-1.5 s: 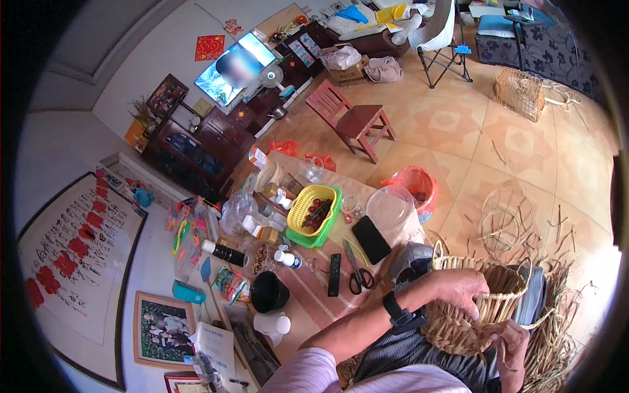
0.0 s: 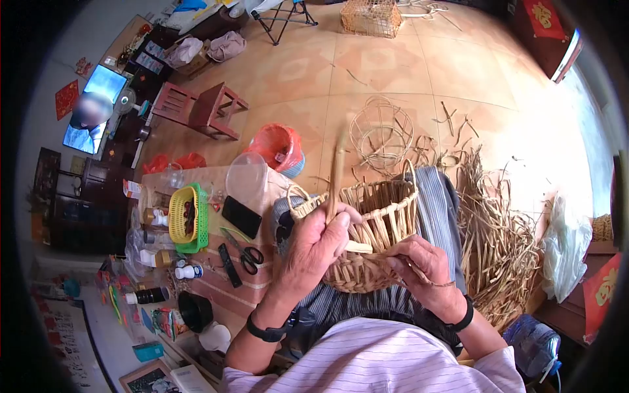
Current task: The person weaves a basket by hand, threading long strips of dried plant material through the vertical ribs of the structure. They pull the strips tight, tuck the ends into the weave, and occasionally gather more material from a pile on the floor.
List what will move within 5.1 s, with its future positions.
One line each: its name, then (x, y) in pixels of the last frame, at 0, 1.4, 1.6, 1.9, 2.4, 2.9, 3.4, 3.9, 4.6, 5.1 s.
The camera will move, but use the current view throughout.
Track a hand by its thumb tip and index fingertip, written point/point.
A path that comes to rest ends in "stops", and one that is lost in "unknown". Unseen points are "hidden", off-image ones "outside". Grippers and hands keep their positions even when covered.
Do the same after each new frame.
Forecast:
long dried plant strip with a dark tip: (337, 177) (299, 315) stops
short thin dried plant strip: (418, 275) hidden hidden hidden hidden hidden hidden (408, 246) (397, 254) (391, 254)
left hand: (347, 214)/(358, 222) (367, 238)/(382, 231) (370, 239)/(384, 233) (369, 239)/(382, 232) (372, 238)/(384, 233) (370, 244)/(384, 236) (369, 237)/(378, 230) (368, 231)/(374, 227) (365, 247)/(378, 241) (382, 245)/(398, 234)
right hand: (389, 264)/(390, 253) (380, 256)/(381, 252) (382, 255)/(384, 251) (380, 251)/(380, 247) (389, 264)/(382, 254) (387, 257)/(381, 251) (387, 256)/(384, 248) (408, 251)/(408, 241) (391, 254)/(397, 245) (393, 260)/(389, 250)

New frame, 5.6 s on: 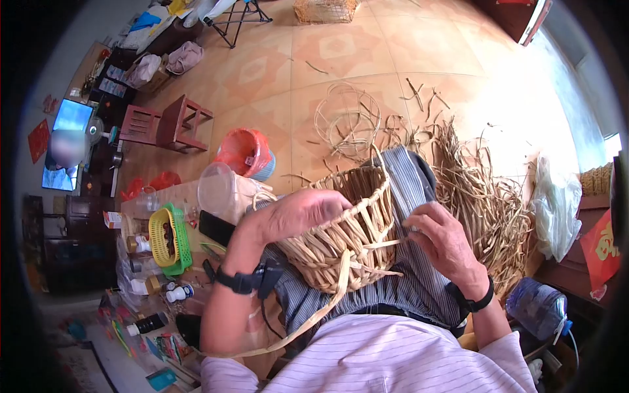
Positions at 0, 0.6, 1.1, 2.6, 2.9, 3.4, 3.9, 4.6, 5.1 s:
woven basket with loop handles: (334, 231) (350, 225) (363, 221) (367, 218) stops
short thin dried plant strip: (388, 243) (379, 245) (404, 239) stops
left hand: (348, 212)/(350, 218) (343, 264)/(346, 233) (356, 249)/(346, 210) (359, 244)/(348, 217) (355, 246)/(343, 219) (356, 244)/(345, 220) (359, 241)/(347, 217) (357, 244)/(347, 216) (358, 241)/(342, 215)
right hand: (411, 233)/(410, 221) (399, 244)/(399, 238) (482, 233)/(482, 233) (466, 236)/(468, 228) (470, 236)/(470, 230) (465, 226)/(464, 224) (462, 227)/(454, 228) (443, 285)/(441, 289) (466, 234)/(474, 231)

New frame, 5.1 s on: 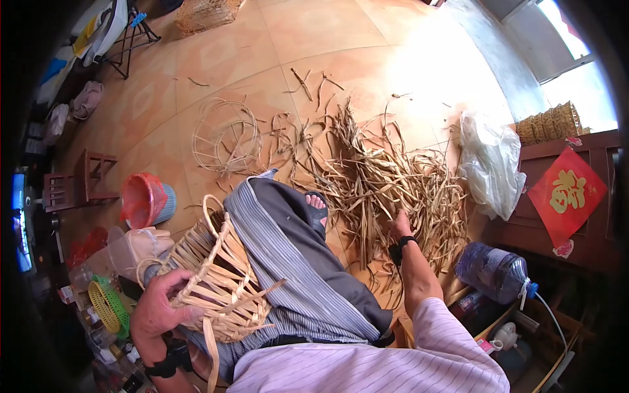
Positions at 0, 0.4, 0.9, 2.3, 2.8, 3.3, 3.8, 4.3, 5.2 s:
woven basket with loop handles: (214, 279) (214, 277) (214, 280) (216, 277) (217, 280) (217, 278) (217, 280) (218, 280) (193, 298)
bundle of dried plant strips: (366, 172) (366, 172) (366, 172) (362, 178) (404, 175) (380, 187) stops
right hand: (387, 220)/(396, 214) (366, 216)/(364, 218) (356, 232)/(352, 236) (362, 209)/(367, 204) (423, 175)/(422, 169) (388, 204)/(386, 205) (384, 216)/(379, 215) (383, 219)/(381, 220) (409, 227)/(410, 220)

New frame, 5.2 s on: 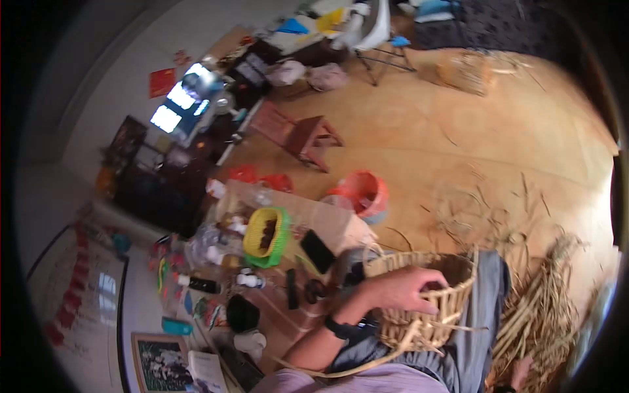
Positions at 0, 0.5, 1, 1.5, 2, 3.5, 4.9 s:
woven basket with loop handles: (421, 300) (410, 307) (406, 305) (406, 305) (406, 305) (406, 305) (421, 305)
pale flat dried plant strip: hidden hidden (519, 295) (535, 282) (504, 303) (472, 335) (486, 356)
left hand: (432, 313)/(442, 289) (440, 300)/(440, 280) (517, 306)/(510, 312) (524, 301)/(517, 311) (492, 316)/(482, 329) (396, 363)/(385, 366) (421, 318)/(422, 295)
right hand: (520, 360)/(524, 355) (546, 342)/(552, 333) (472, 366)/(468, 360) (552, 264)/(539, 268) (550, 242)/(546, 254) (543, 287)/(536, 294) (444, 333)/(448, 328)

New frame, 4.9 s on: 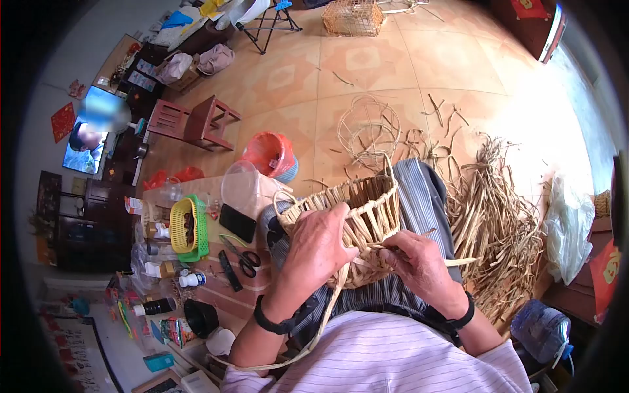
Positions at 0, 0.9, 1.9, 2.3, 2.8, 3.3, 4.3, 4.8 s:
pale flat dried plant strip: (447, 262) (437, 270) (428, 275) (434, 273) (435, 267) (436, 252) (440, 219) (432, 233)
left hand: (353, 246)/(343, 222) (352, 241)/(350, 227) (349, 239)/(350, 227) (351, 233)/(351, 225) (356, 236)/(352, 227) (349, 247)/(346, 231) (355, 247)/(364, 229) (367, 243)/(368, 234)
right hand: (386, 254)/(389, 247) (377, 244)/(386, 242) (373, 247)/(376, 247) (376, 246)/(379, 247) (369, 247)/(372, 242) (375, 250)/(375, 241) (391, 247)/(396, 230) (394, 237)/(401, 237)

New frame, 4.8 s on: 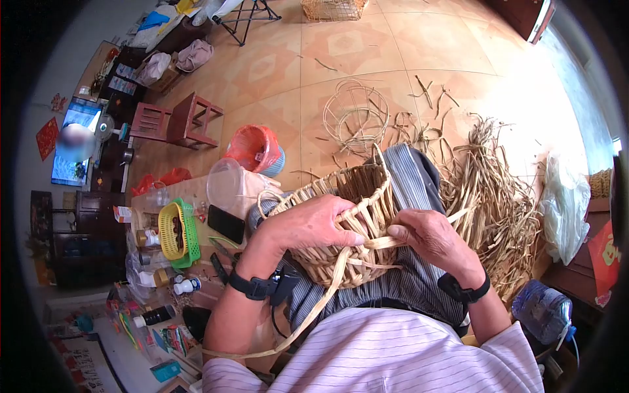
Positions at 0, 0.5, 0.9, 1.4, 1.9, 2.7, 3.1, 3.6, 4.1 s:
long dried plant strip with a dark tip: (295, 336) (295, 336) (295, 336) (292, 347) (322, 351) (483, 235) (476, 235) (479, 250) (485, 247)
pale flat dried plant strip: (432, 226) (419, 230) (413, 220) (413, 216) (413, 213) (414, 206) (409, 206) (422, 199) (434, 204)
left hand: (363, 242)/(364, 232) (357, 246)/(359, 232) (357, 246)/(357, 232) (359, 240)/(362, 232) (357, 240)/(361, 233) (357, 241)/(360, 229) (351, 246)/(352, 233) (382, 210)/(386, 205) (401, 238)/(396, 227)
right hand: (392, 233)/(399, 231) (397, 251)/(394, 236) (401, 234)/(401, 225) (355, 286)/(338, 272) (361, 290)/(364, 278) (391, 239)/(390, 250) (388, 237)/(387, 251) (391, 244)/(390, 254) (424, 247)/(412, 249)

